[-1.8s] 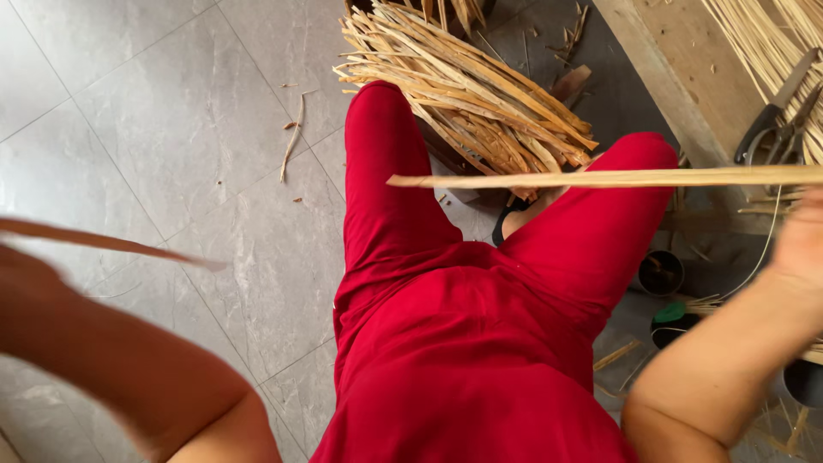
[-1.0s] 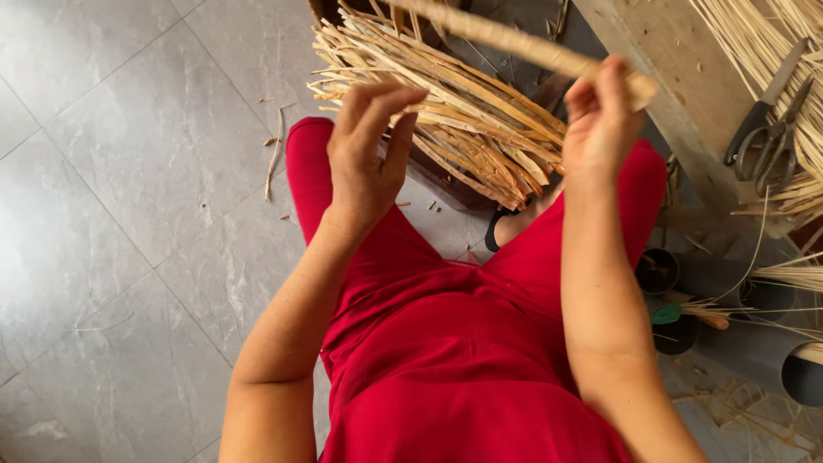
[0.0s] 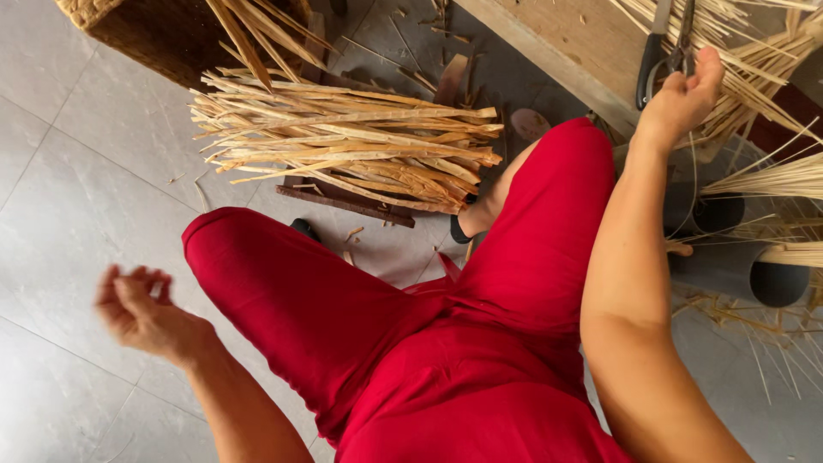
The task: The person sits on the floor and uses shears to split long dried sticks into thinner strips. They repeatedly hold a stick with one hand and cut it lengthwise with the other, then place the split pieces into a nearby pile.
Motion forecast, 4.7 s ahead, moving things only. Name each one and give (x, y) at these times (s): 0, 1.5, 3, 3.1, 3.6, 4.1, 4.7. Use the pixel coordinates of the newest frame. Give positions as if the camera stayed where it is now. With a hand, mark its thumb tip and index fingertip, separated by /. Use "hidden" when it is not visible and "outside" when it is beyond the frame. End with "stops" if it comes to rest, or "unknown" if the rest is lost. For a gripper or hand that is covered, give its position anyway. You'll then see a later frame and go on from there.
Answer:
large metal shears: (679, 54) (669, 115) (539, 105) (532, 103) (563, 101) (518, 151) (572, 156)
flat tan dried strip: hidden hidden (382, 168) (383, 168) (463, 162) (469, 321) (413, 410)
left hand: (132, 275)/(125, 270) (300, 312)/(305, 313) (418, 184)/(416, 172) (418, 185)/(416, 177) (412, 219)/(406, 218) (444, 363)/(440, 354) (422, 416)/(429, 408)
right hand: (686, 63)/(721, 26) (689, 145)/(660, 140) (511, 163)/(528, 128) (509, 163)/(525, 130) (545, 199)/(558, 155) (476, 297)/(504, 265) (487, 375)/(512, 328)

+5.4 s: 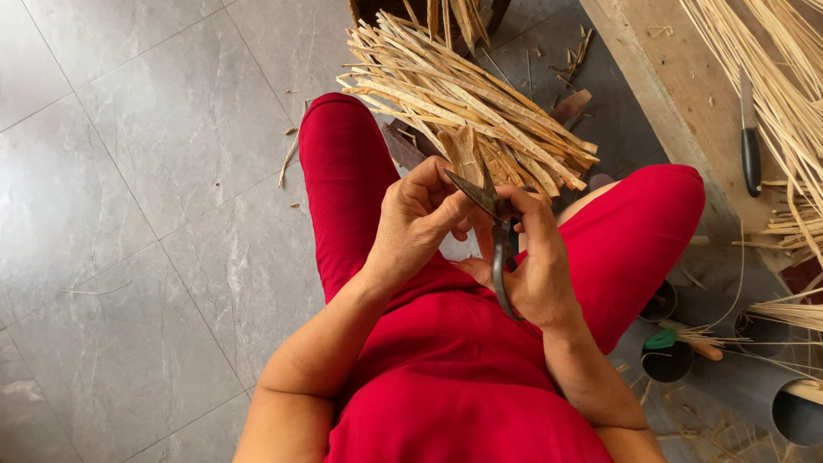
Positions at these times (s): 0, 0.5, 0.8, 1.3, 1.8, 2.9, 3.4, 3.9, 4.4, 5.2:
large metal shears: (496, 219) (490, 217) (492, 226) (488, 205) (493, 205) (600, 153) (461, 236) (454, 226) (456, 224) (610, 91)
flat tan dried strip: (476, 206) (467, 204) (470, 213) (460, 212) (463, 239) (437, 222) (429, 207) (437, 223) (441, 236) (395, 186)
left hand: (468, 189)/(466, 191) (465, 193)/(457, 201) (467, 213)/(459, 216) (456, 206)/(452, 207) (434, 219)/(465, 196) (442, 222)/(443, 212) (414, 195)/(414, 185) (423, 204)/(422, 199) (431, 215)/(428, 211) (395, 116)/(401, 113)
right hand: (456, 268)/(501, 191) (459, 263)/(488, 199) (460, 269)/(493, 200) (462, 246)/(475, 201) (473, 258)/(462, 213) (523, 178)/(560, 133) (422, 278)/(439, 200) (433, 271)/(438, 219) (441, 270)/(441, 220) (589, 98)/(605, 77)

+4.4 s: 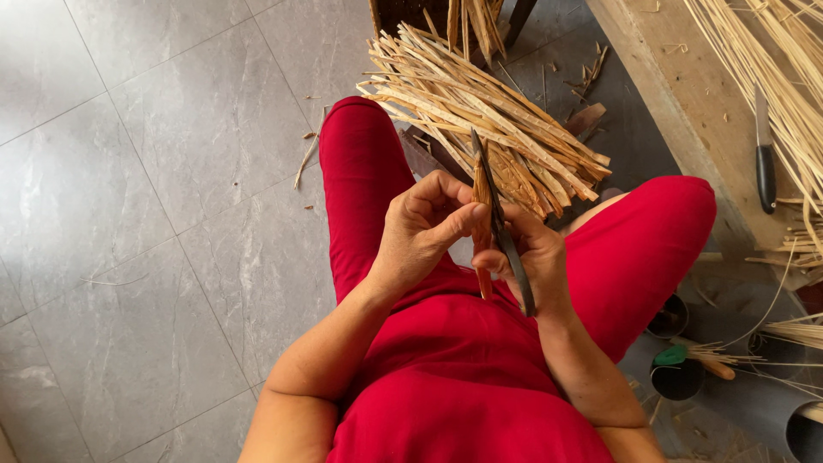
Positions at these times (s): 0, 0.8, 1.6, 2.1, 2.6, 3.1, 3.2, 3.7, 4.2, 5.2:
large metal shears: (496, 219) (642, 104) (553, 80) (553, 107) (601, 131) (596, 115) (599, 113) (590, 130) (521, 177) (537, 165)
flat tan dried strip: (482, 229) (435, 186) (437, 153) (485, 128) (478, 149) (490, 157) (499, 154) (467, 168) (472, 181) (480, 194)
flat tan dried strip: hidden hidden hidden (516, 126) (526, 151) (539, 149) (544, 145) (498, 149) (505, 162) (514, 178)
left hand: (475, 208)/(471, 206) (437, 122)/(442, 120) (447, 104)/(459, 113) (509, 118)/(513, 92) (508, 144)/(500, 141) (512, 161)/(521, 130) (526, 155)/(535, 123) (498, 129)/(503, 126) (500, 140)/(502, 144) (509, 164)/(506, 172)
right hand: (481, 261)/(482, 216) (622, 110)/(638, 90) (562, 76)/(558, 62) (543, 127)/(549, 97) (585, 153)/(588, 119) (579, 143)/(596, 104) (577, 141)/(595, 102) (552, 171)/(581, 110) (485, 217)/(519, 154) (514, 207)/(522, 167)

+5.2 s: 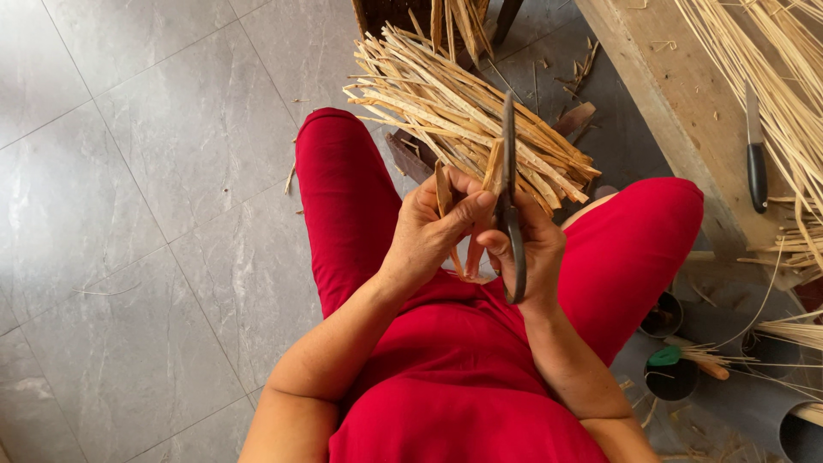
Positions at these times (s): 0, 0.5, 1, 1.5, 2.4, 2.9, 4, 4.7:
large metal shears: (508, 193) (510, 186) (488, 211) (489, 212) (571, 152) (535, 127) (666, 229) (587, 195)
flat tan dried strip: (449, 225) (445, 222) (439, 217) (442, 219) (406, 179) (391, 107) (424, 212) (438, 241)
flat tan dried strip: (484, 208) (481, 222) (473, 204) (479, 206) (437, 172) (400, 105) (432, 209) (450, 242)
flat tan dried strip: hidden hidden hidden hidden hidden hidden (509, 170) (494, 239)
left hand: (478, 195)/(475, 202) (461, 188)/(475, 175) (467, 186)/(466, 181) (473, 191)/(467, 190) (425, 138)/(427, 144) (393, 76)/(411, 85) (460, 202)/(456, 198) (479, 256)/(470, 258)
right hand: (485, 238)/(495, 193) (484, 241)/(485, 199) (468, 257)/(478, 196) (469, 258)/(481, 199) (540, 169)/(562, 147) (536, 140)/(544, 119) (578, 213)/(638, 190) (514, 201)/(557, 178)

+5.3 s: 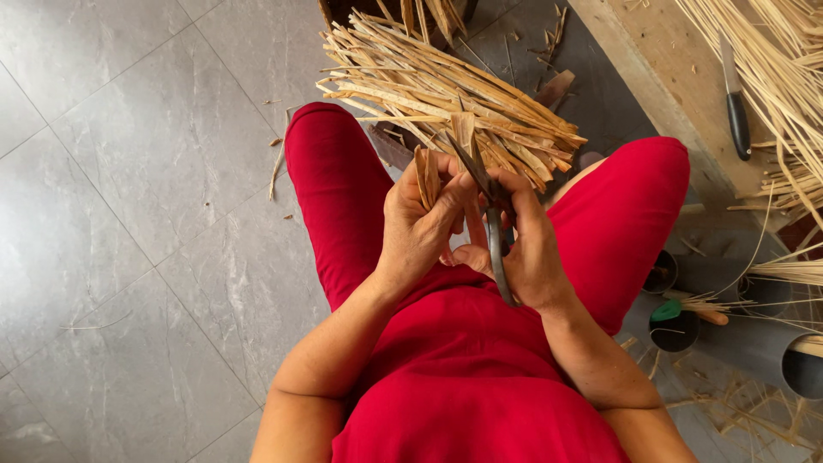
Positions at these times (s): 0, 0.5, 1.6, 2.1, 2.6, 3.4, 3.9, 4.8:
large metal shears: (489, 195) (489, 205) (507, 181) (482, 203) (484, 203) (536, 141) (554, 64) (538, 106)
flat tan dried strip: (424, 186) (424, 193) (426, 214) (422, 203) (424, 202) (411, 166) (400, 95) (507, 154)
flat tan dried strip: (432, 184) (432, 190) (433, 212) (430, 202) (431, 202) (417, 166) (405, 96) (523, 145)
flat tan dried strip: (471, 193) (472, 195) (477, 220) (466, 191) (468, 191) (450, 157) (411, 94) (536, 159)
left hand: (466, 177)/(466, 178) (467, 187)/(463, 192) (457, 191)/(476, 180) (458, 179)/(454, 175) (461, 180)/(456, 182) (428, 133)/(430, 134) (414, 52)/(422, 61) (503, 153)/(522, 125)
right hand: (453, 255)/(486, 178) (467, 254)/(477, 188) (488, 229)/(478, 191) (468, 249)/(474, 186) (468, 246)/(472, 190) (507, 165)/(519, 145) (551, 69)/(564, 49) (521, 133)/(523, 118)

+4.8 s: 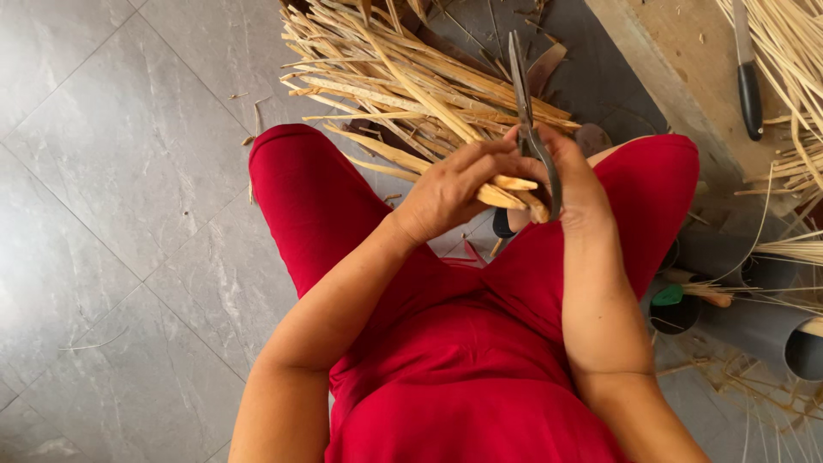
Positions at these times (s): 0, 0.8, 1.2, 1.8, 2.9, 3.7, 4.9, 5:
large metal shears: (527, 129) (559, 214) (573, 219) (643, 177) (497, 242) (521, 229) (491, 253) (491, 252)
flat tan dried strip: (495, 195) (426, 240) (461, 266) (446, 270) (424, 258) (431, 271) (426, 251) (427, 251)
flat tan dried strip: (512, 185) (435, 237) (469, 266) (452, 267) (431, 258) (438, 270) (433, 248) (433, 248)
flat tan dried strip: (527, 201) (442, 230) (478, 259) (459, 264) (439, 253) (446, 267) (439, 244) (440, 243)
flat tan dried strip: (444, 113) (483, 219) (524, 240) (496, 251) (475, 245) (491, 278) (475, 253) (475, 252)
left hand: (490, 191)/(510, 165) (472, 227)/(476, 228) (507, 256)/(493, 247) (493, 269)/(491, 268) (469, 254)/(469, 254) (472, 265)/(487, 247) (465, 237)/(464, 234) (468, 238)/(465, 234)
right hand: (509, 161)/(511, 141) (517, 267)/(539, 208) (514, 253)/(557, 210) (573, 212)/(600, 164) (476, 289)/(487, 234) (504, 278)/(484, 237) (476, 296)/(472, 244) (477, 294)/(471, 245)

